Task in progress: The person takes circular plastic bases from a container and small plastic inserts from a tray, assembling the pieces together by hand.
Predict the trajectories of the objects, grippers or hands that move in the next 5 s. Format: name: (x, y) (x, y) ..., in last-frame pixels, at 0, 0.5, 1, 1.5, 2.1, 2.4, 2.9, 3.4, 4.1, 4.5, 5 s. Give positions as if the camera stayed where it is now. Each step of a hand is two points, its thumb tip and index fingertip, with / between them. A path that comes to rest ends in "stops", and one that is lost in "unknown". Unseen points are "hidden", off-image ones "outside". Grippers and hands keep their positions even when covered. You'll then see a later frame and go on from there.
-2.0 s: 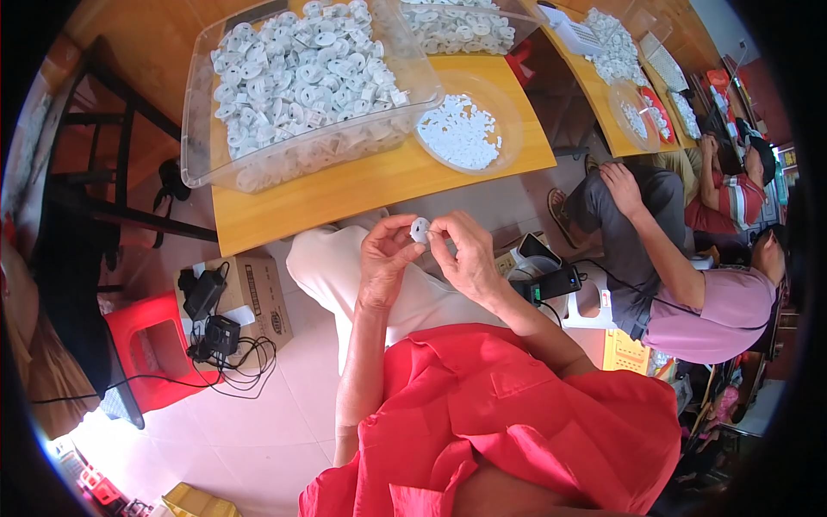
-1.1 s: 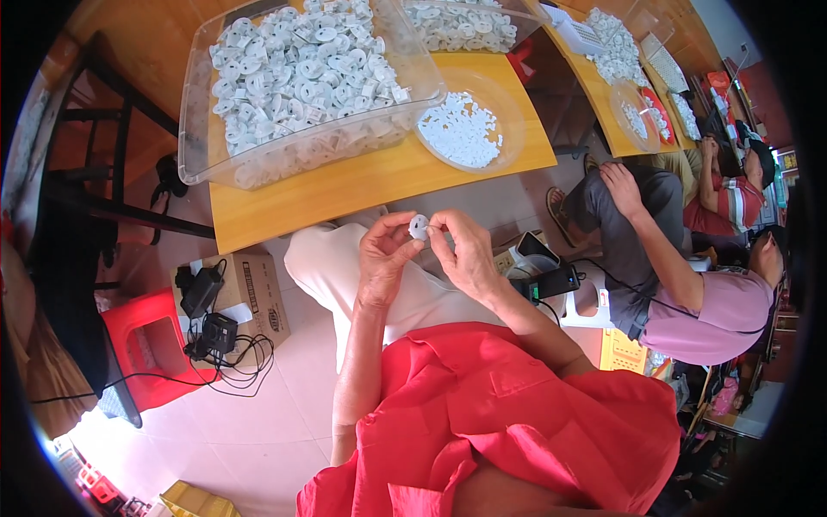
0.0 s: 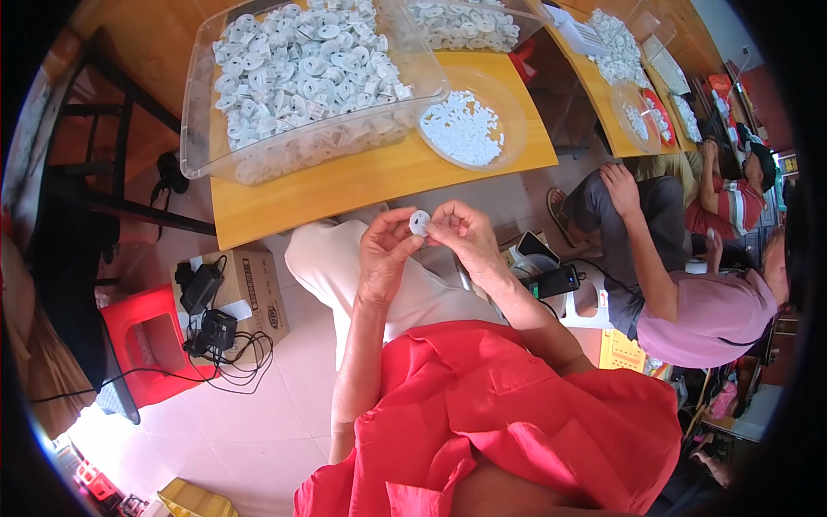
white circular plastic base: (420, 222) (421, 224) (421, 239) (496, 152) hidden hidden hidden hidden hidden hidden hidden
white circular plastic base: hidden hidden hidden hidden hidden (318, 112) (351, 77) (423, 214) (409, 224) (402, 230) (397, 230)
left hand: (421, 240)/(411, 210) (422, 241)/(413, 212) (412, 245)/(409, 222) (407, 244)/(407, 216) (412, 242)/(413, 218) (413, 240)/(413, 216) (415, 238)/(416, 216) (403, 234)/(406, 208) (402, 232)/(403, 209) (381, 233)/(399, 208) (369, 225)/(405, 209)
right hand: (430, 226)/(431, 224) (428, 228)/(432, 218) (423, 257)/(420, 221) (500, 164)/(494, 142) (356, 78)/(351, 65) (326, 132)/(316, 110) (364, 84)/(342, 76) (436, 217)/(419, 193) (432, 219)/(428, 196) (460, 139)/(460, 131) (470, 129)/(466, 128)

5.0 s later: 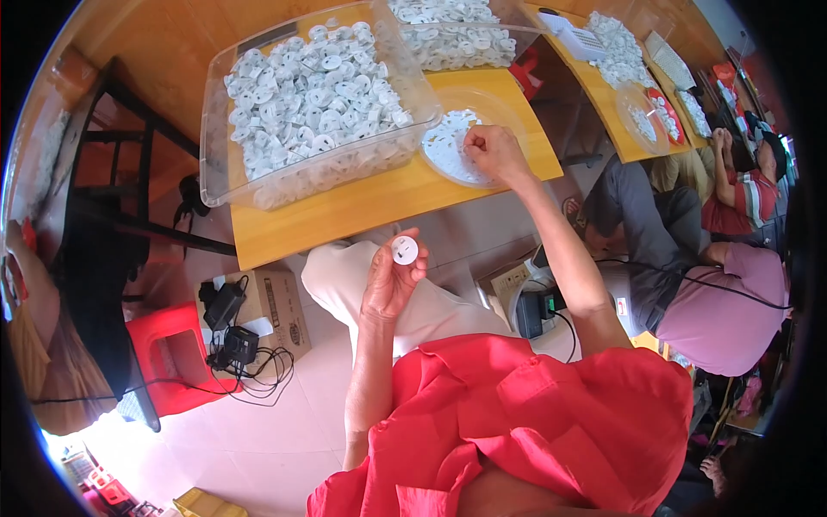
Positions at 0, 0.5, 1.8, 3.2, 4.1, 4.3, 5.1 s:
white circular plastic base: (404, 249) (405, 250) (411, 255) (422, 254) (422, 252) stops
small white plastic insert: hidden (466, 140) (465, 171) hidden hidden hidden hidden
left hand: (377, 245)/(411, 230) (380, 246)/(413, 231) (389, 251)/(410, 239) (406, 243)/(422, 241) (403, 244)/(423, 242) (404, 244)/(423, 243) (397, 239)/(419, 238)
right hand: (472, 148)/(469, 147) (475, 151)/(467, 140) (468, 177)/(460, 175) (433, 256)/(417, 242) (434, 248)/(436, 243) (433, 249)/(435, 243) (432, 263)/(427, 244)

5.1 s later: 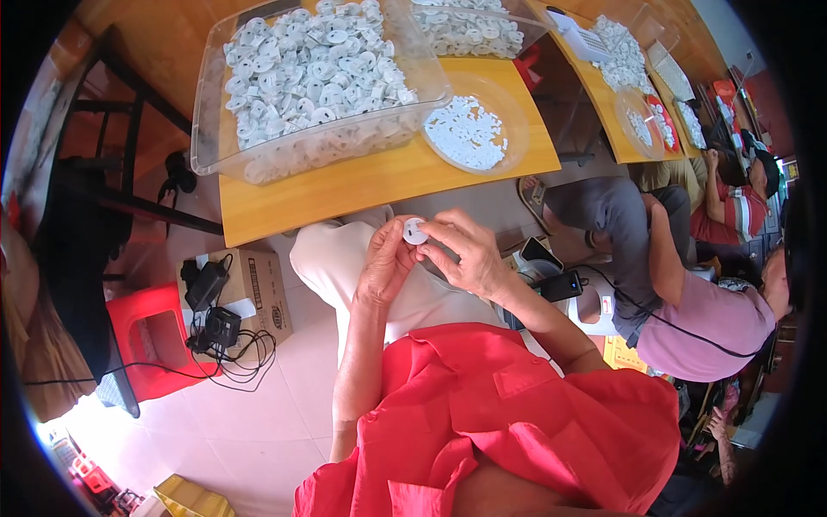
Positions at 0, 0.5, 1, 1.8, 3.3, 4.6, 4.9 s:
left hand: (394, 220)/(416, 220) (395, 223)/(415, 222) (412, 231)/(420, 217) (414, 229)/(426, 217) (392, 227)/(411, 215) (393, 225)/(413, 209) unknown
right hand: (430, 246)/(427, 226) (424, 249)/(422, 230) (425, 254)/(421, 218) (388, 44)/(382, 31) (424, 216)/(412, 200) (460, 143)/(463, 144) (466, 127)/(470, 133)

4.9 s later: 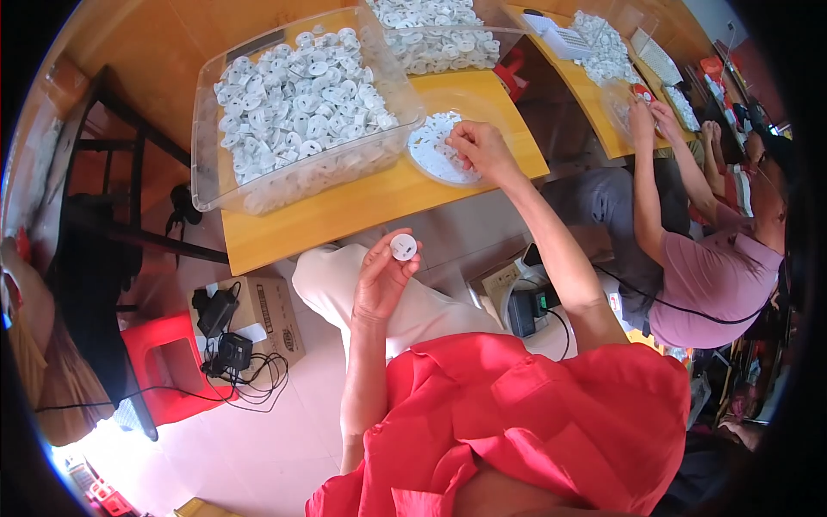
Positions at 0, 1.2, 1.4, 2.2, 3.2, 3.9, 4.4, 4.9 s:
white circular plastic base: (405, 245) (412, 246) (413, 246) (413, 246) (422, 252) hidden hidden hidden
small white plastic insert: (447, 142) (418, 243) (418, 243) (420, 246) hidden hidden hidden hidden
right hand: (451, 142)/(456, 148) (426, 242)/(420, 230) (426, 243)/(420, 230) (429, 249)/(427, 240) (427, 266)/(418, 235) (370, 25)/(367, 14) (327, 104)/(313, 97) (375, 112)/(356, 100)

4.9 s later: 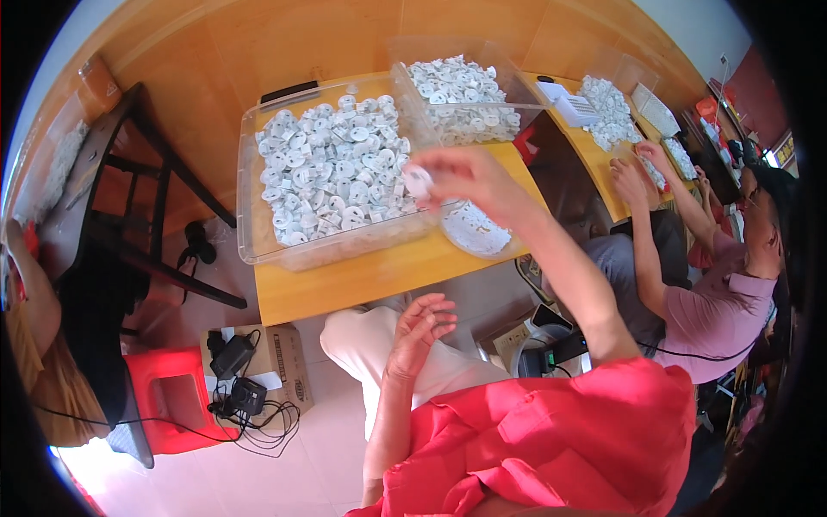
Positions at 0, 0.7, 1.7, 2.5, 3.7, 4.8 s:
white circular plastic base: (417, 181) (453, 312) (445, 313) (442, 311) (449, 309) (452, 314)
small white plastic insert: hidden hidden hidden (478, 228) (456, 307) hidden
left hand: (435, 317)/(442, 296) (446, 314)/(450, 305) (437, 310)/(439, 306) (431, 313)/(434, 304) (448, 321)/(443, 300) (454, 324)/(449, 304)
right hand: (430, 190)/(411, 175) (460, 313)/(455, 303) (473, 225)/(468, 221) (484, 227)/(482, 223) (461, 309)/(462, 302) (466, 315)/(467, 308)

